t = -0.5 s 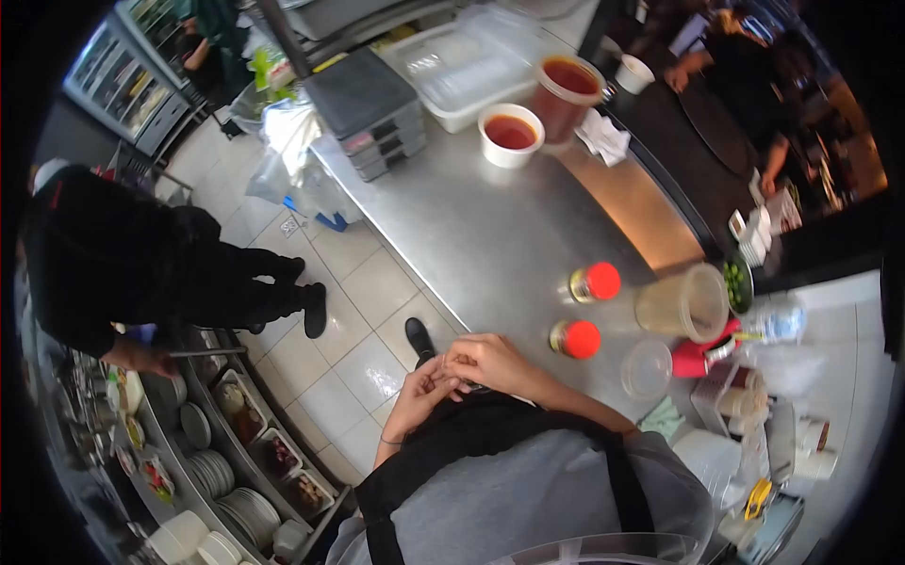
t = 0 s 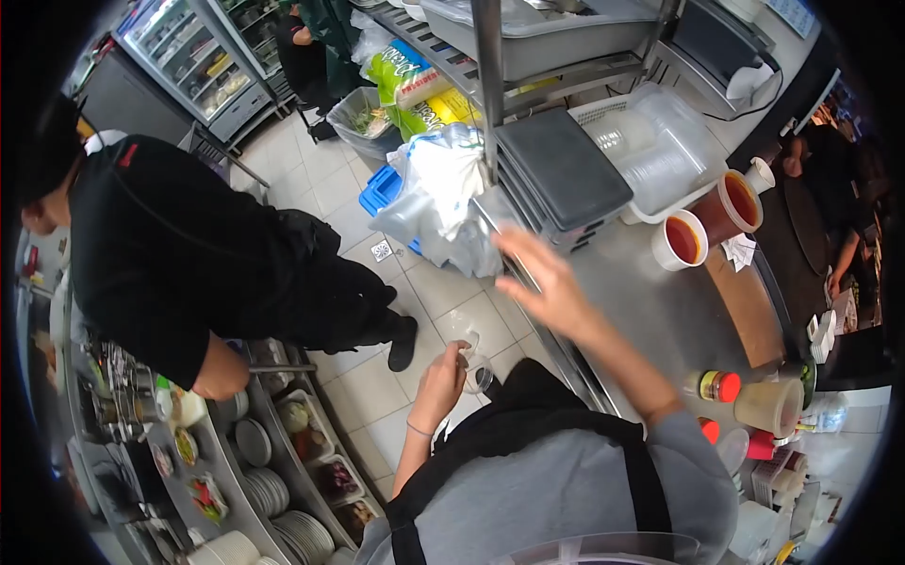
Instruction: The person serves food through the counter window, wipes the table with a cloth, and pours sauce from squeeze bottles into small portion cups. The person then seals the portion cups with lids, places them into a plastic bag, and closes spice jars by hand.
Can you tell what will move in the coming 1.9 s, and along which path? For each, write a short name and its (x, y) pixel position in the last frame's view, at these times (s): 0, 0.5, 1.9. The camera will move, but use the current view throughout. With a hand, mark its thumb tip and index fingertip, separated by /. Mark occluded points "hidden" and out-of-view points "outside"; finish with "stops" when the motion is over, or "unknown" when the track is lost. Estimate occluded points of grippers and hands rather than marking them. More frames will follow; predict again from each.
small clear plastic wrapper: (465, 346) (379, 153) hidden
left hand: (463, 365)/(467, 349) (378, 163)/(383, 157) (426, 70)/(398, 46)
right hand: (503, 280)/(500, 236) (455, 15)/outside (511, 98)/(498, 56)

